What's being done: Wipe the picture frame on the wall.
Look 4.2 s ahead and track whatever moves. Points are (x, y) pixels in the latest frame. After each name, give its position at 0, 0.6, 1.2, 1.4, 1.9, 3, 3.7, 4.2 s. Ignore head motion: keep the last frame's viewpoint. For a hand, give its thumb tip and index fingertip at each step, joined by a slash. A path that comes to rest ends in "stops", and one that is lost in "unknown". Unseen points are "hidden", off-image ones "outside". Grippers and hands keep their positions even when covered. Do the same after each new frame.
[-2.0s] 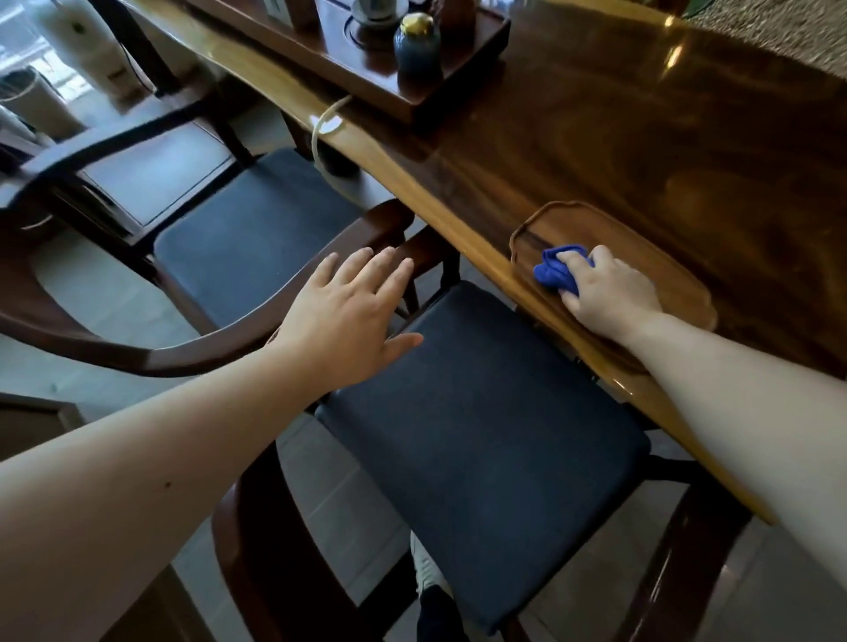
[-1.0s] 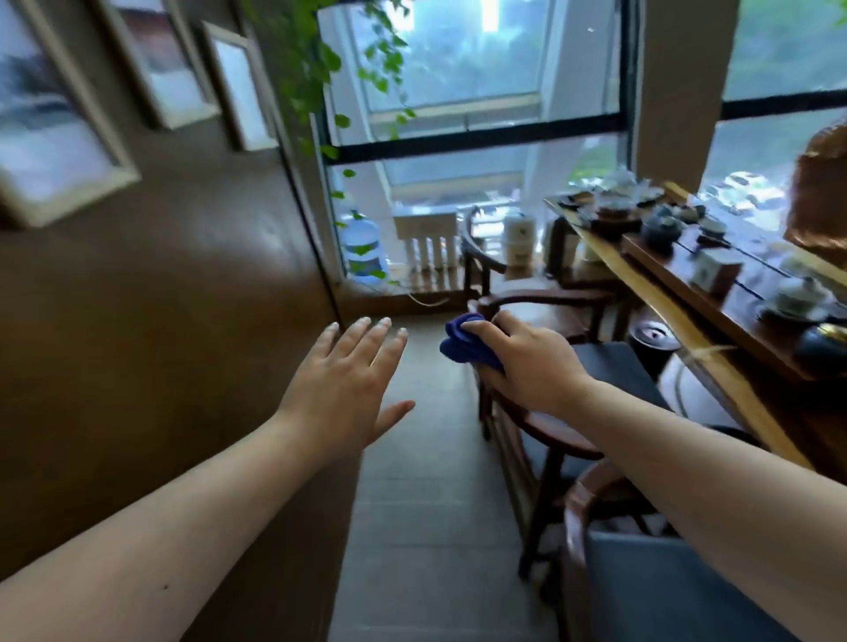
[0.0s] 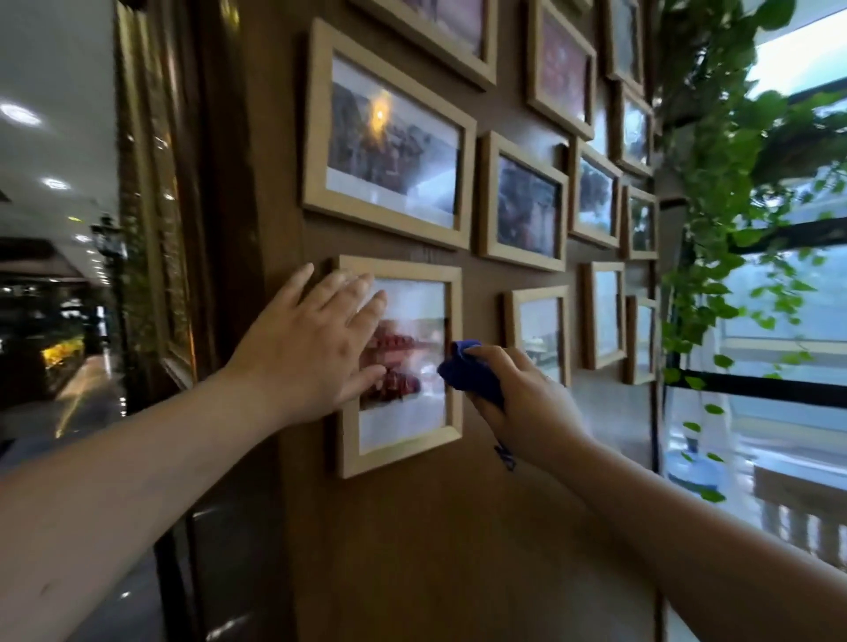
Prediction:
blue cloth rag: (467, 372) (417, 315) (422, 344) (421, 365) (441, 393) (470, 316) (412, 137) (376, 112)
left hand: (383, 368)/(370, 297) (361, 369)/(343, 279) (357, 370)/(342, 278) (358, 368)/(342, 276) (357, 368)/(343, 274) (383, 274)/(361, 192) (369, 202)/(321, 103) (366, 209)/(312, 118)
right hand: (468, 390)/(468, 345) (421, 342)/(421, 305) (424, 371)/(424, 335) (422, 390)/(420, 356) (445, 414)/(443, 387) (472, 336)/(466, 299) (412, 156)/(413, 112) (382, 144)/(377, 95)

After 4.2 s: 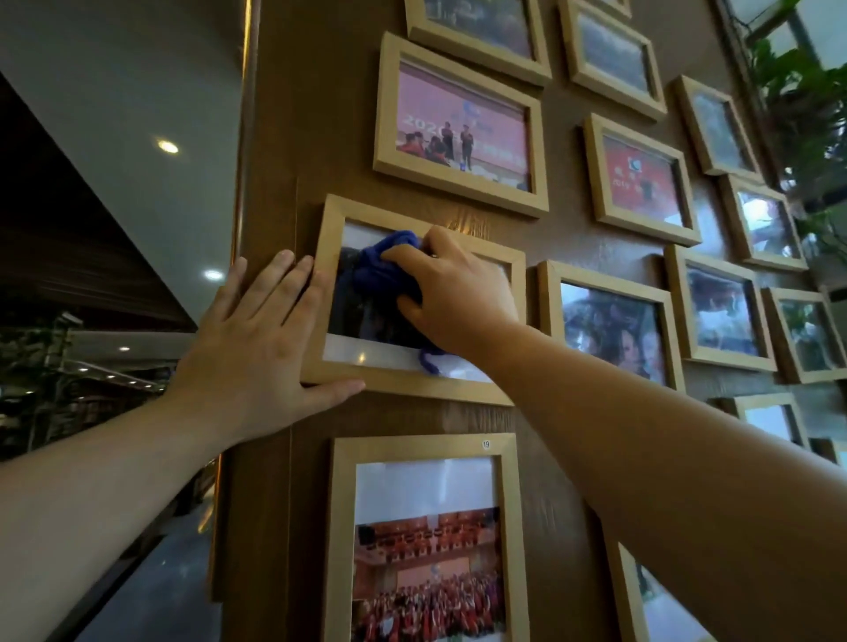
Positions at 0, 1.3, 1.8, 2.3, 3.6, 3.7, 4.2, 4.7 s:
blue cloth rag: (385, 265) (356, 339) (463, 367) (520, 357) (571, 297) (582, 303) (630, 332) (641, 359)
left hand: (364, 377)/(316, 281) (373, 380)/(314, 275) (373, 383)/(314, 271) (372, 389)/(330, 279) (598, 398)/(558, 310) (600, 398)/(561, 311) (593, 404)/(559, 310) (592, 408)/(560, 310)
right hand: (396, 295)/(389, 246) (362, 362)/(350, 317) (465, 388)/(453, 352) (534, 390)/(518, 344) (579, 323)/(571, 288) (591, 329)/(584, 295) (633, 344)/(628, 311) (646, 376)/(635, 339)

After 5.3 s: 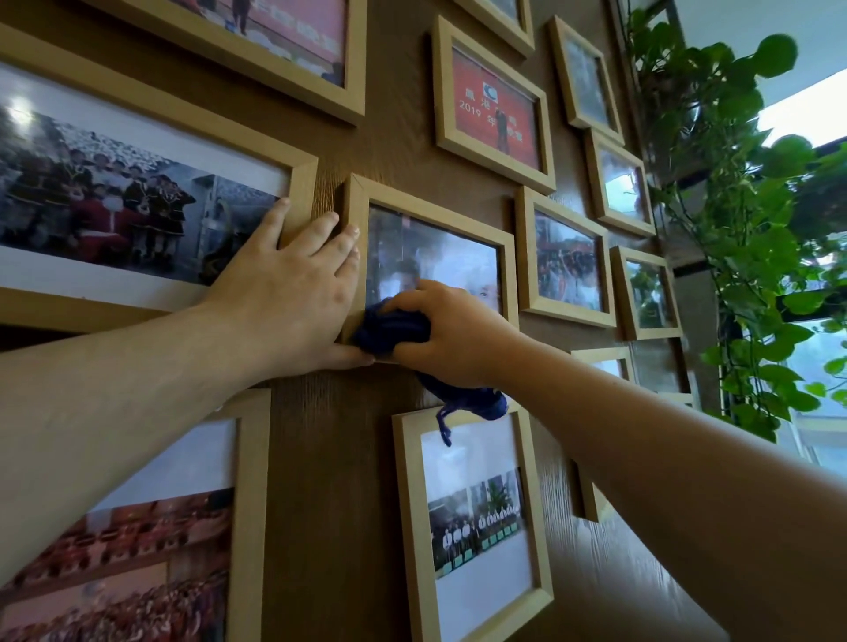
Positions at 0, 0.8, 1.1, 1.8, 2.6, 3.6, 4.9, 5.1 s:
blue cloth rag: (392, 330) (534, 401) (521, 443) (488, 491) (521, 532) (511, 620) outside outside
left hand: (386, 353)/(359, 237) (431, 416)/(421, 304) (430, 504)/(439, 394) (430, 506)/(452, 414) (430, 505)/(450, 416) (425, 500)/(449, 414) outside outside
right hand: (389, 340)/(374, 309) (532, 417)/(528, 374) (519, 459)/(522, 420) (485, 521)/(483, 469) (526, 563)/(520, 518) (517, 641)/(491, 604) outside unknown

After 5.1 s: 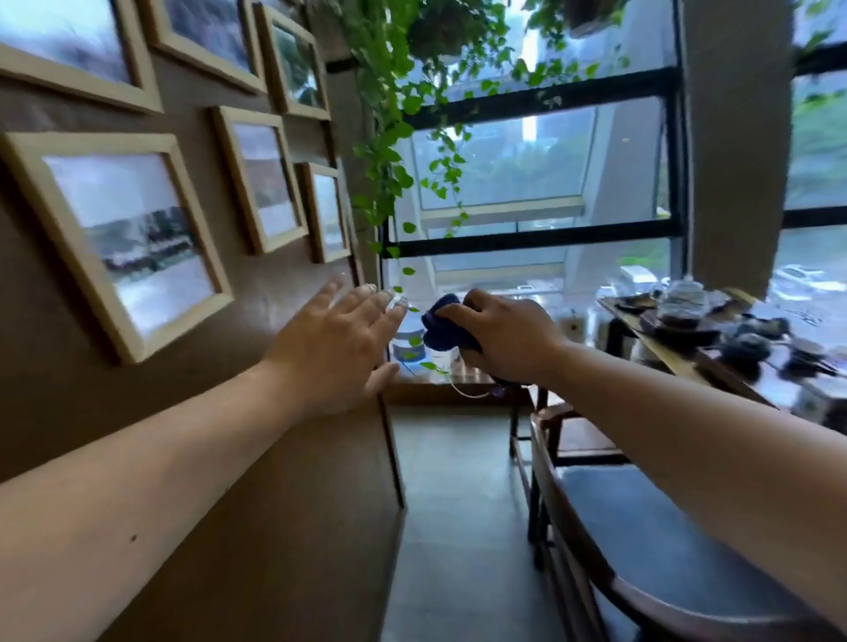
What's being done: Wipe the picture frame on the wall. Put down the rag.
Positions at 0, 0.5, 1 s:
blue cloth rag: (447, 327) (632, 377) outside
left hand: (390, 371)/(390, 308) (579, 398)/(571, 351) (816, 576)/(819, 508)
right hand: (463, 350)/(446, 313) (648, 404)/(636, 359) outside

